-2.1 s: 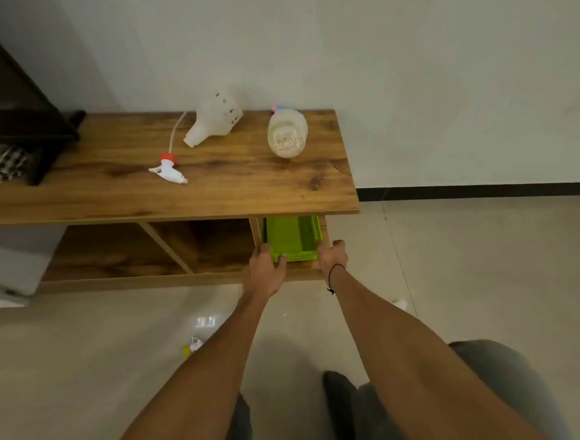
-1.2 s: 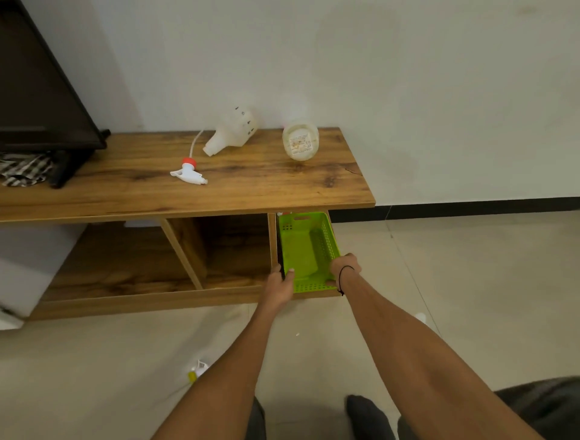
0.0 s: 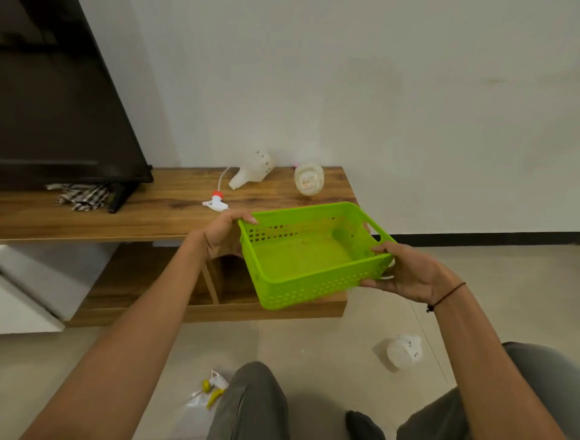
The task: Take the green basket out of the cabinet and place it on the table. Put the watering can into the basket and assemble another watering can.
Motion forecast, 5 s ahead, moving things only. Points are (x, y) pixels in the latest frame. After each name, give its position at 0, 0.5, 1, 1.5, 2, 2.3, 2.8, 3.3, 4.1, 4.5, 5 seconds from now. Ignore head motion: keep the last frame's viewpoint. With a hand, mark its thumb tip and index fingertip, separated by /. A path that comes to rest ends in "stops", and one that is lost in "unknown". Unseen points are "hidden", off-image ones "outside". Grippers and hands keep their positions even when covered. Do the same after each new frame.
green plastic basket: (314, 254) (299, 207) (290, 202) (280, 198) stops
spray bottle with blue and pink trigger: (309, 179) (309, 179) (309, 179) (309, 179) (309, 179) (320, 169) (313, 137) (255, 156) (256, 178) stops
translucent white bottle body: (254, 169) (254, 169) (254, 169) (254, 169) (254, 169) (254, 169) (254, 169) (254, 169) (254, 169) (254, 169) (271, 161)
left hand: (261, 223)/(271, 228) (254, 201)/(261, 195) (249, 189)/(256, 186) (248, 175)/(239, 175) (243, 152)/(237, 154) (251, 147)/(246, 149) (272, 133)/(266, 147) (263, 167)/(252, 152) (241, 189)/(244, 170) (211, 201)/(226, 184) (218, 213)/(224, 193)
right hand: (369, 253)/(363, 246) (340, 213)/(340, 212) (327, 208)/(327, 209) (318, 196)/(322, 206) (316, 152)/(339, 152) (307, 164)/(334, 158) (302, 134)/(331, 130) (249, 178)/(272, 153) (259, 202)/(274, 175) (279, 154)/(282, 155) (264, 151)/(270, 158)

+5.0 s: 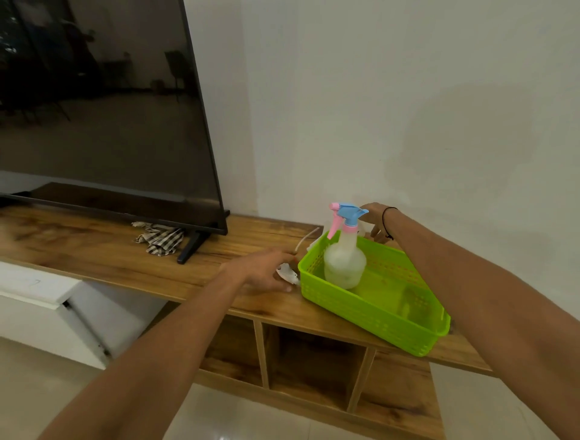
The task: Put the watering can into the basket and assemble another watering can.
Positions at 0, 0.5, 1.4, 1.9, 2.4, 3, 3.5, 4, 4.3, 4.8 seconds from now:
translucent white bottle body: (364, 231) (358, 222) (387, 160) (374, 155) (371, 134) (416, 102) (412, 107) (376, 129) (371, 145) (383, 145)
white spray head with red collar: (287, 273) (261, 236) (255, 210) (264, 194) (259, 176) (239, 183) (246, 183) (269, 163) (281, 143) (296, 90)
left hand: (290, 288)/(300, 261) (270, 241)/(274, 238) (269, 209)/(267, 209) (282, 193)/(277, 189) (280, 175)/(271, 169) (263, 183)/(253, 177) (267, 185)/(260, 181) (289, 162)/(278, 161) (293, 145)/(280, 136) (303, 109)/(303, 118)
right hand: (356, 217)/(363, 225) (345, 202)/(348, 213) (390, 134)/(390, 146) (378, 130)/(379, 140) (378, 110)/(377, 120) (424, 74)/(418, 88) (415, 79)/(410, 93) (383, 105)/(377, 115) (384, 127)/(373, 134) (379, 161)/(379, 139)

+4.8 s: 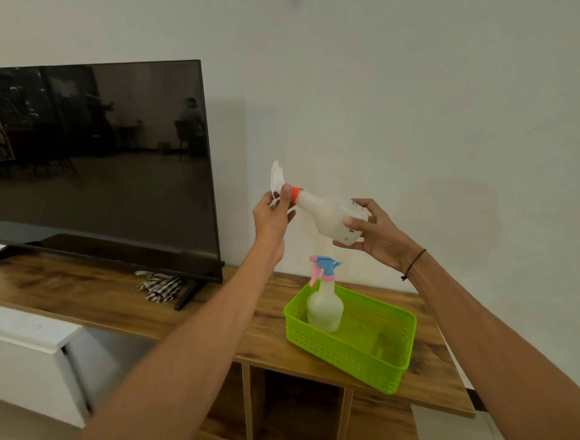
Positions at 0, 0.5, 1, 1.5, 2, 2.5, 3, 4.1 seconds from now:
translucent white bottle body: (335, 218) (350, 247) (363, 262) (363, 265) (365, 270) (372, 266) (361, 268) (370, 263)
white spray head with red collar: (280, 183) (321, 183) (317, 201) (315, 202) (330, 206) (322, 207) (326, 209) (332, 201)
left hand: (287, 186)/(288, 191) (318, 193)/(330, 200) (333, 212)/(344, 227) (333, 215)/(339, 227) (345, 215)/(356, 232) (343, 216)/(355, 229) (337, 218)/(354, 235) (343, 217)/(344, 219)
right hand: (343, 224)/(345, 207) (360, 248)/(353, 240) (368, 274)/(384, 252) (397, 260)/(371, 253) (412, 266)/(338, 293) (422, 262)/(353, 276) (389, 261)/(354, 276) (356, 279)/(387, 271)

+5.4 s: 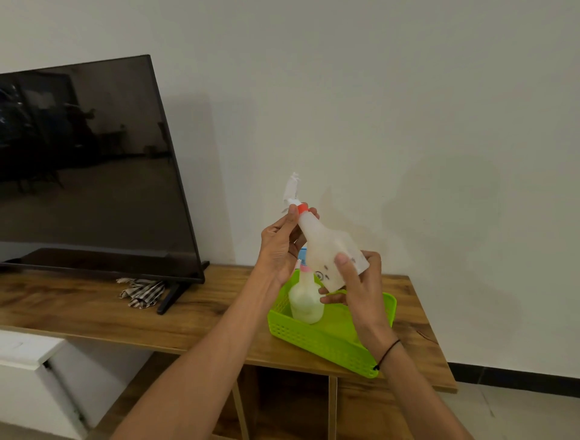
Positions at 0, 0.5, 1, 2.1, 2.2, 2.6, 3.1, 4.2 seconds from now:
translucent white bottle body: (333, 254) (330, 247) (330, 256) (335, 257) (338, 262) (335, 262) (336, 273) (337, 304)
white spray head with red collar: (293, 193) (286, 192) (296, 198) (295, 204) (299, 207) (298, 211) (316, 213) (342, 258)
left hand: (298, 210)/(310, 213) (296, 209)/(306, 211) (294, 210)/(309, 215) (296, 217)/(309, 215) (299, 219)/(312, 218) (299, 221)/(311, 221) (316, 222)/(327, 223) (334, 290)/(322, 277)
right hand: (341, 252)/(347, 255) (331, 258)/(356, 240) (360, 243)/(329, 260) (351, 251)/(337, 263) (369, 253)/(324, 274) (351, 252)/(332, 269) (330, 278)/(350, 260) (326, 323)/(350, 295)

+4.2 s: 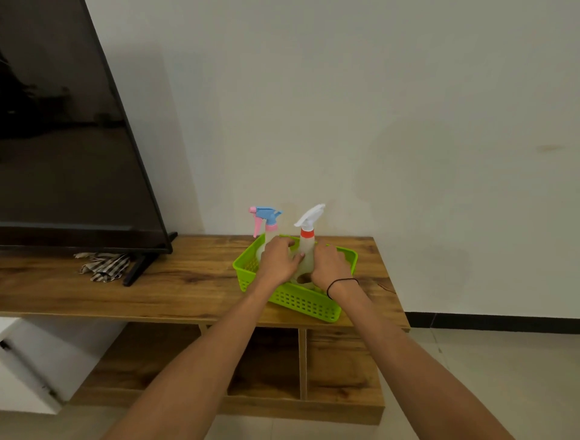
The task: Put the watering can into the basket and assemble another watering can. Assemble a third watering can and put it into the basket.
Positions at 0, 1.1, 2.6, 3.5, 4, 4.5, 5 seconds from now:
left hand: (302, 251)/(291, 240) (330, 303)/(324, 312) outside outside/(247, 427) outside outside outside/(224, 437)
right hand: (295, 281)/(318, 255) (339, 287)/(353, 274) outside outside/(270, 433) outside outside outside/(303, 432)

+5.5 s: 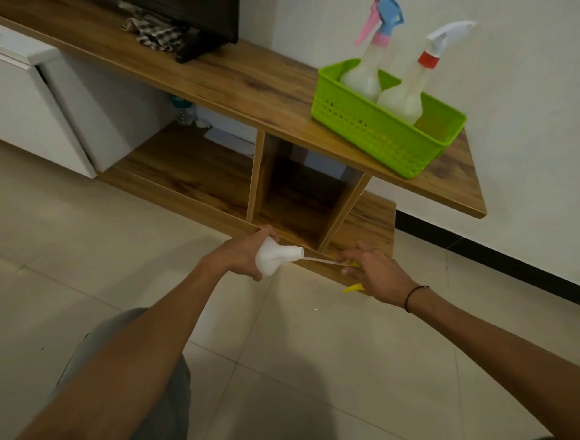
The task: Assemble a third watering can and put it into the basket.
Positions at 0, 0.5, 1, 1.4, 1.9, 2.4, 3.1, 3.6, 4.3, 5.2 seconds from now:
translucent white bottle body: (274, 256) (276, 250) (273, 245) (282, 248) (298, 252) (300, 250) (310, 250) (309, 224) (307, 228) (411, 62)
white and yellow spray head: (355, 277) (364, 265) (373, 260) (360, 260) (346, 259) (344, 249) (351, 265) (362, 241) (367, 231) (521, 7)
left hand: (261, 281)/(275, 240) (263, 276)/(277, 235) (262, 270)/(274, 230) (270, 273)/(285, 232) (285, 278)/(301, 235) (293, 275)/(305, 232) (304, 275)/(312, 230) (317, 231)/(297, 187) (300, 217)/(305, 217) (392, 107)/(397, 37)
right hand: (344, 268)/(338, 260) (351, 256)/(349, 250) (360, 251)/(360, 247) (345, 255)/(344, 245) (327, 264)/(335, 249) (327, 255)/(329, 241) (331, 234)/(340, 246) (346, 230)/(350, 235) (349, 225)/(354, 221) (490, 1)/(522, 7)

